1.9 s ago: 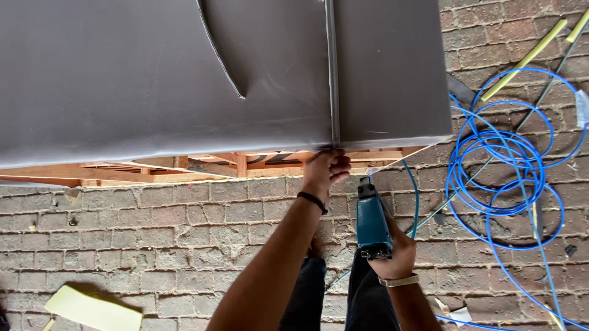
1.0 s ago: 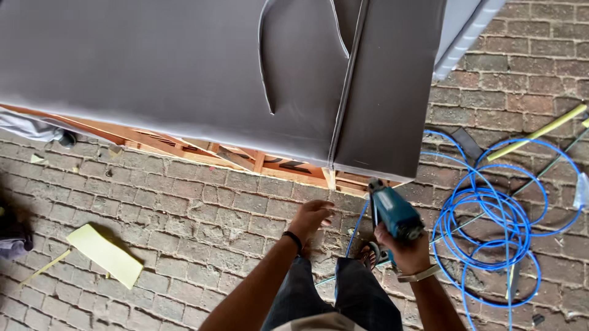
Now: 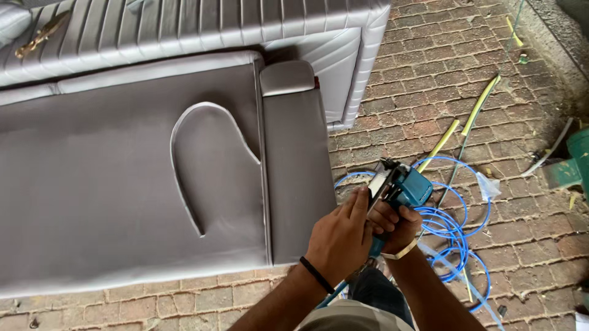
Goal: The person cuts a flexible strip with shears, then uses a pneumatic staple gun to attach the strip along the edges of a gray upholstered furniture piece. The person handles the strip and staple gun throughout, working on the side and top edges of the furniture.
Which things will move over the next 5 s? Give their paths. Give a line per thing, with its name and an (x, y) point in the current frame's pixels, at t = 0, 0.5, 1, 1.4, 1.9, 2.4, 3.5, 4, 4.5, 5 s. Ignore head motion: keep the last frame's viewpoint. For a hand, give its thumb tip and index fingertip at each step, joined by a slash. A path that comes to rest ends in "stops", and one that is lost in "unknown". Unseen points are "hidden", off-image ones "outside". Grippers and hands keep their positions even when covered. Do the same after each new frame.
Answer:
blue pneumatic staple gun: (398, 195) (444, 109) (432, 77) (381, 54) (339, 34) (285, 34) (269, 50) (268, 48) (270, 56) (271, 60)
long stitched gray trim strip: (263, 161) (263, 161) (263, 161) (263, 161) (263, 161) (270, 148) (273, 158) (270, 151) stops
left hand: (370, 225)/(365, 182) (432, 141)/(417, 112) (444, 84)/(425, 84) (356, 76)/(374, 91) (272, 89)/(268, 92) (266, 76)/(265, 78) (271, 81)/(268, 83) (266, 86)/(264, 88) (267, 89)/(263, 89) (269, 102)/(266, 100)
right hand: (406, 207)/(386, 199) (449, 116)/(435, 111) (441, 86)/(439, 99) (390, 56)/(365, 63) (344, 48)/(340, 41) (289, 42)/(293, 40) (274, 54)/(274, 58) (274, 51)/(273, 57) (275, 60)/(273, 65) (277, 65)/(274, 70)

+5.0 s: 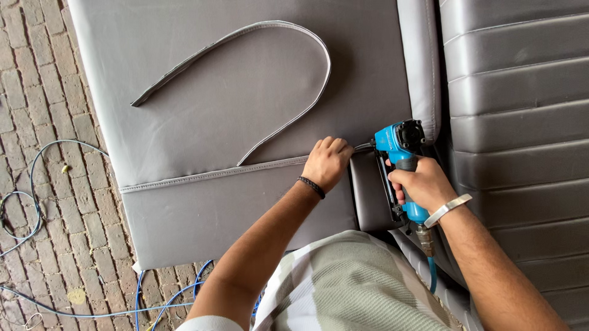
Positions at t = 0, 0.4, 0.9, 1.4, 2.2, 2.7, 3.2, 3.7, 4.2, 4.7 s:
blue pneumatic staple gun: (401, 165) (385, 170) (373, 170) (354, 177) (327, 182) (348, 182) (372, 158) (376, 155) (351, 174) (331, 185)
left hand: (343, 156)/(348, 150) (344, 158)/(349, 153) (330, 157)/(330, 154) (316, 160)/(315, 158) (288, 164)/(288, 160) (306, 186)/(300, 163) (339, 207)/(323, 170) (333, 159)/(354, 181) (293, 163)/(294, 157) (295, 166)/(300, 163)
right hand: (390, 177)/(385, 169) (376, 181)/(371, 175) (362, 182)/(358, 176) (345, 188)/(341, 183) (315, 191)/(312, 184) (344, 188)/(332, 171) (388, 160)/(364, 144) (391, 166)/(364, 156) (336, 185)/(341, 180) (318, 191)/(323, 192)

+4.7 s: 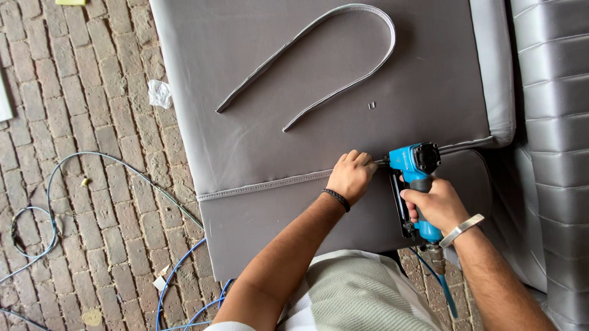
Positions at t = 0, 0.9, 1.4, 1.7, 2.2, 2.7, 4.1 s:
blue pneumatic staple gun: (416, 186) (388, 186) (361, 195) (348, 198) (329, 201) (342, 202) (288, 217)
long stitched gray trim strip: (350, 167) (346, 168) (338, 171) (343, 170) (349, 167) (354, 167) (342, 170)
left hand: (369, 169)/(374, 166) (344, 175)/(346, 171) (322, 179)/(320, 175) (309, 180)/(307, 177) (293, 183)/(291, 180) (287, 184)/(285, 180) (262, 187)/(264, 184)
right hand: (403, 192)/(406, 194) (378, 196)/(374, 190) (352, 203)/(349, 198) (338, 206)/(336, 199) (319, 211)/(318, 205) (332, 214)/(325, 200) (278, 225)/(280, 213)

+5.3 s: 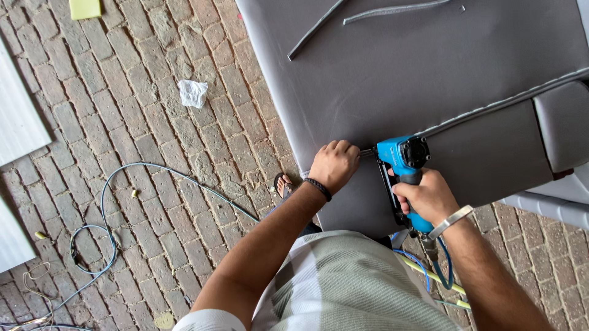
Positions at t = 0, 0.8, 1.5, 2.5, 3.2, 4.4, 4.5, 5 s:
blue pneumatic staple gun: (405, 178) (391, 185) (372, 188) (359, 193) (353, 196) (419, 203) (435, 201) (497, 188)
long stitched gray trim strip: (451, 122) (446, 125) (437, 128) (426, 132) (421, 134) (445, 123) stops
left hand: (356, 156)/(351, 154) (346, 164)/(346, 158) (333, 169)/(334, 161) (316, 177)/(311, 171) (314, 181)/(313, 175) (340, 199)/(333, 168) (349, 197)/(338, 163) (420, 170)/(420, 134)
right hand: (394, 188)/(389, 177) (381, 195)/(374, 182) (366, 201)/(359, 189) (350, 204)/(343, 192) (343, 208)/(336, 197) (402, 211)/(406, 215) (419, 211)/(423, 216) (483, 197)/(487, 199)

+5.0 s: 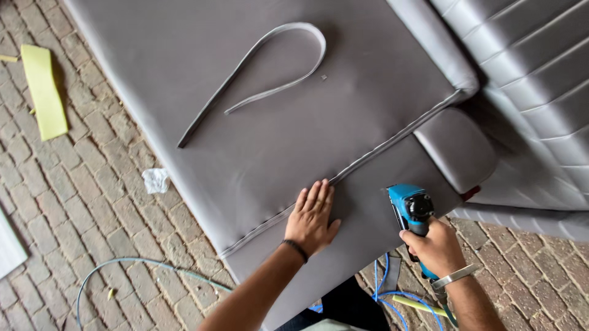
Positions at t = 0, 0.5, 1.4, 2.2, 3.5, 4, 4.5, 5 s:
blue pneumatic staple gun: (414, 222) (427, 213) (428, 213) (381, 209) (171, 188) (86, 115) outside outside
short gray piping strip: (283, 28) (283, 28) (283, 28) (283, 28) (189, 81) (125, 94) outside outside
left hand: (338, 221)/(329, 187) (416, 137)/(419, 109) (387, 137)/(394, 117) (240, 197)/(225, 178) (48, 136)/(59, 126) outside outside outside
right hand: (404, 235)/(410, 235) (420, 226)/(423, 228) (422, 224)/(422, 225) (369, 216)/(372, 220) (157, 204)/(169, 203) (70, 124)/(87, 129) outside outside

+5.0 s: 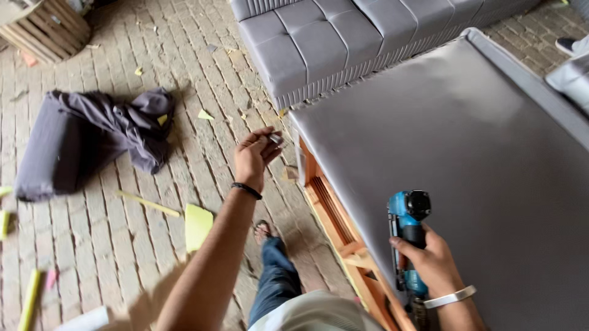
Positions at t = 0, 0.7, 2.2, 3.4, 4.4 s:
blue pneumatic staple gun: (409, 234) (365, 112) (407, 45) (417, 44) (416, 55)
short gray piping strip: (274, 140) (298, 84) (396, 27) (461, 25) (466, 25)
left hand: (263, 136)/(272, 128) (298, 43)/(302, 50) (411, 26)/(412, 31) (454, 40)/(454, 41) (447, 48)/(451, 50)
right hand: (394, 237)/(399, 231) (349, 112)/(358, 110) (399, 36)/(400, 46) (410, 34)/(412, 45) (408, 43)/(404, 52)

